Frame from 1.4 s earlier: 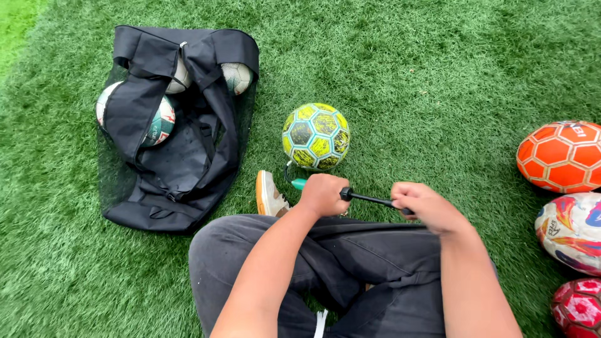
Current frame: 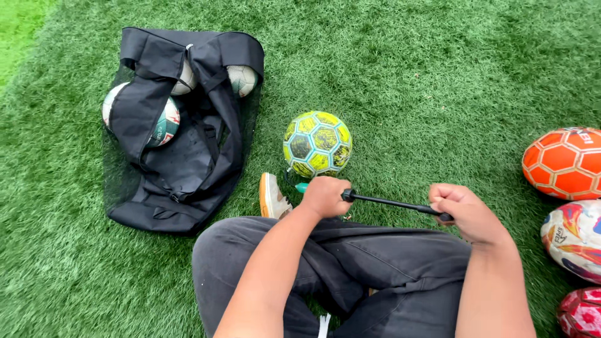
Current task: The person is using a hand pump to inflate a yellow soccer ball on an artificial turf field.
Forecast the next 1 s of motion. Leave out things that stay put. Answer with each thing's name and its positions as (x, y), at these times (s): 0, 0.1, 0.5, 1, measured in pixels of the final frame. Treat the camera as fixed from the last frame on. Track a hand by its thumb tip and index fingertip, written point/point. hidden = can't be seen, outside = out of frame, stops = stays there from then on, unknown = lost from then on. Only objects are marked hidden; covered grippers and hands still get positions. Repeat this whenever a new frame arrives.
green and black hand pump: (346, 195) (351, 201) (346, 201) (351, 214)
yellow soccer ball: (317, 145) (317, 145) (317, 145) (329, 144)
left hand: (348, 199)/(341, 196) (352, 206)/(347, 204) (365, 208)/(357, 205) (349, 163)/(330, 120)
right hand: (433, 205)/(436, 210) (429, 204)/(440, 205) (376, 194)/(379, 201) (380, 226)/(377, 213)

